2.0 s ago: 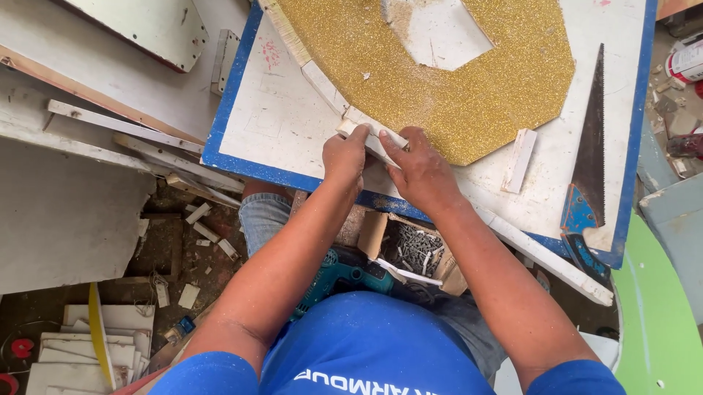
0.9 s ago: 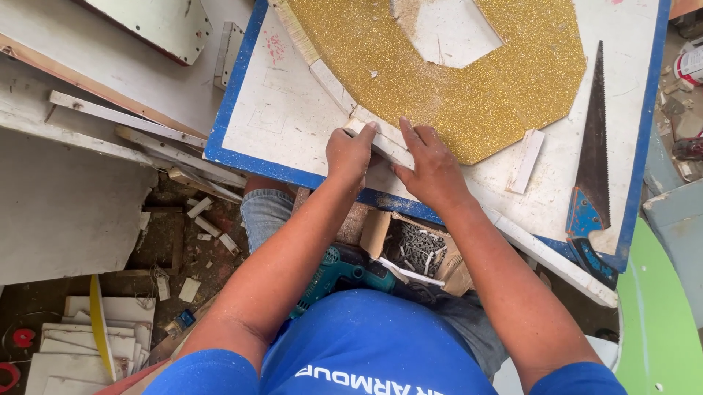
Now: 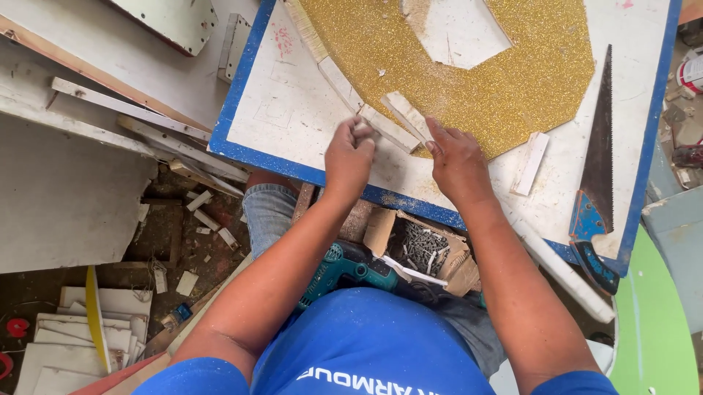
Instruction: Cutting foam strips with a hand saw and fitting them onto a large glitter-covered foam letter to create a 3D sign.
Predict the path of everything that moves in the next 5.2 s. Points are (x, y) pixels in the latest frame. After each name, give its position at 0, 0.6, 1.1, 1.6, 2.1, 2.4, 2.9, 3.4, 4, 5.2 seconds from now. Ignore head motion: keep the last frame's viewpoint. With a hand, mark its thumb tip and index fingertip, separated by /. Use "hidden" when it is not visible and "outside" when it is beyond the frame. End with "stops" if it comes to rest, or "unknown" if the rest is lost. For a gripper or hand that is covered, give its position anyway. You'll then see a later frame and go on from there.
long white foam strip: (499, 206) (484, 211) (513, 227) (523, 217) (522, 206) (512, 202) (512, 201) (510, 200) (510, 199) (519, 198)
left hand: (367, 142)/(358, 116) (390, 139)/(394, 132) (380, 136)/(380, 120) (401, 152)/(409, 140) (393, 151)/(405, 118) (378, 140)/(395, 117) (379, 129)/(392, 118) (370, 138)/(361, 85) (378, 144)/(370, 91) (362, 127)/(368, 94)
right hand: (430, 142)/(428, 120) (447, 131)/(448, 112) (441, 142)/(442, 124) (436, 138)/(434, 124) (430, 143)/(425, 128) (424, 145)/(418, 131) (430, 152)/(417, 132) (436, 158)/(415, 133) (469, 183)/(465, 159) (488, 181)/(482, 158)

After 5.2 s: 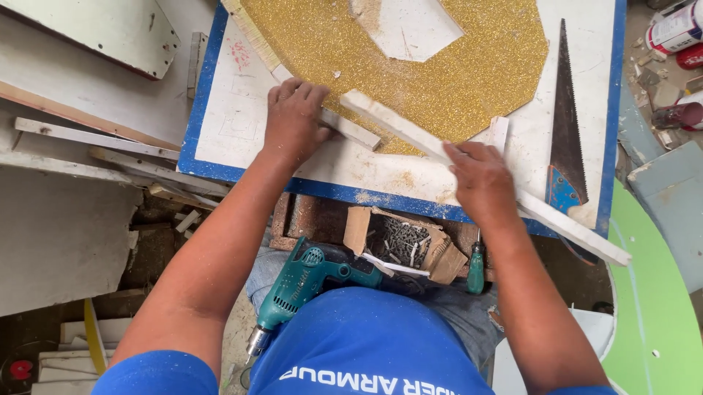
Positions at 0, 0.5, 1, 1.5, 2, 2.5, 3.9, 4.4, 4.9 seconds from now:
long white foam strip: (485, 179) (572, 183) (591, 194) (560, 195) (522, 191) (521, 166) (513, 162) (514, 164) (527, 162)
short white foam piece: (498, 137) (498, 137) (490, 146) (477, 257) stops
left hand: (327, 129)/(327, 95) (352, 148)/(358, 141) (516, 197)/(502, 170) (464, 270)/(470, 272) (349, 168)/(361, 136) (361, 159)/(364, 144) (365, 166)/(365, 144) (365, 167)/(367, 143) (354, 157)/(360, 110)
right hand: (454, 166)/(445, 144) (537, 168)/(528, 146) (565, 181)/(563, 154) (515, 187)/(497, 166) (480, 185)/(465, 174) (483, 165)/(466, 158) stops

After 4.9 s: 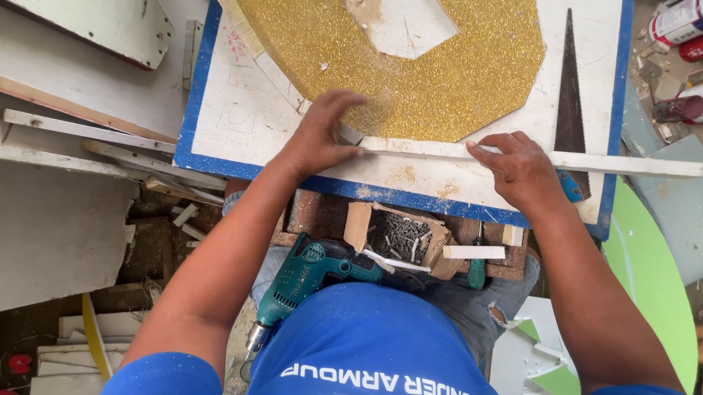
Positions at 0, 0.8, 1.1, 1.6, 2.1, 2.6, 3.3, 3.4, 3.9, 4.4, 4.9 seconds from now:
long white foam strip: (533, 157) (616, 143) (643, 190) (627, 186) (590, 140) (381, 140) (277, 165) (276, 162) (254, 199) (263, 219) (258, 209)
short white foam piece: (473, 252) (473, 252) (503, 256) (364, 104) (408, 98) stops
hand saw with blue handle: (569, 134) (569, 134) (569, 134) (569, 134) (569, 134) (569, 134) (582, 148) (589, 147) (529, 144) (414, 109) (403, 111)
left hand: (356, 151)/(363, 103) (441, 218)/(440, 217) (475, 253)/(483, 249) (349, 114)/(349, 86) (378, 125)/(381, 121) (361, 171)/(365, 136) (353, 150)/(345, 110) (369, 133)/(372, 100) (351, 154)/(344, 129) (383, 114)/(359, 141) (381, 111)/(361, 141)
right hand: (489, 156)/(468, 151) (687, 80)/outside outside (683, 147)/(700, 116) (645, 110)/(636, 98) (494, 111)/(497, 92) (543, 205)/(591, 188) (552, 205)/(591, 187) (509, 239)/(504, 247) (431, 210)/(438, 179) (426, 210)/(432, 176)

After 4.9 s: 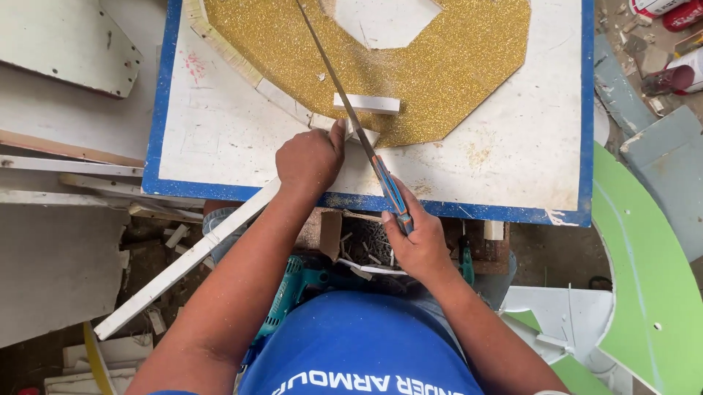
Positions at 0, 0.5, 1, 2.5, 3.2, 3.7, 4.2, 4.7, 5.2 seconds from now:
hand saw with blue handle: (354, 118) (349, 122) (358, 142) (350, 126) (357, 144) (340, 117) (343, 125) (346, 133) (352, 136)
right hand: (391, 215)/(395, 181) (384, 216)/(388, 179) (393, 244)/(395, 204) (382, 217)/(381, 174) (391, 240)/(392, 199) (388, 227)/(388, 189) (384, 221)/(383, 183) (380, 220)/(387, 183) (388, 228)/(389, 190)

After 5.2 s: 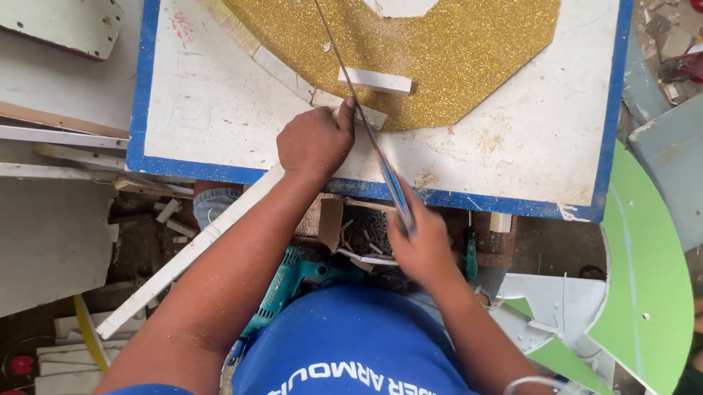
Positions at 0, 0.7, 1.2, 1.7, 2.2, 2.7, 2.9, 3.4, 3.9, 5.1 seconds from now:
hand saw with blue handle: (365, 121) (351, 94) (372, 145) (389, 192) (379, 165) (345, 83) (393, 189) (363, 119) (340, 70) (341, 68)
right hand: (394, 219)/(397, 179) (384, 203)/(385, 158) (402, 248)/(404, 206) (414, 287)/(418, 253) (409, 260)/(412, 221) (387, 192)/(389, 147) (411, 243)/(413, 200) (400, 217)/(405, 179) (381, 175)/(384, 132) (383, 170)/(386, 131)

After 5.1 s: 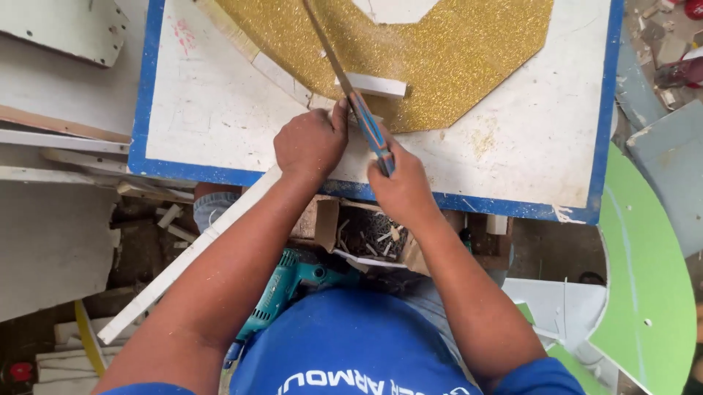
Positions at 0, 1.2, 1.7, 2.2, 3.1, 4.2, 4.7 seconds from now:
long white foam strip: (222, 224) (220, 223) (216, 222) (216, 222) (203, 229) outside hidden
short white foam piece: (371, 84) (371, 84) (351, 77) hidden hidden outside outside
hand saw with blue handle: (335, 66) (344, 81) (377, 161) (356, 94) (362, 134) (549, 101) (591, 136)
left hand: (338, 98)/(324, 128) (336, 97)/(323, 127) (334, 96)/(320, 128) (336, 103)/(323, 133) (338, 101)/(321, 130) outside/(338, 2) unknown
right hand: (377, 166)/(381, 128) (384, 184)/(389, 151) (410, 260)/(412, 233) (395, 187)/(396, 153) (394, 221)/(382, 210) (497, 173)/(519, 151) (416, 178)/(445, 33)

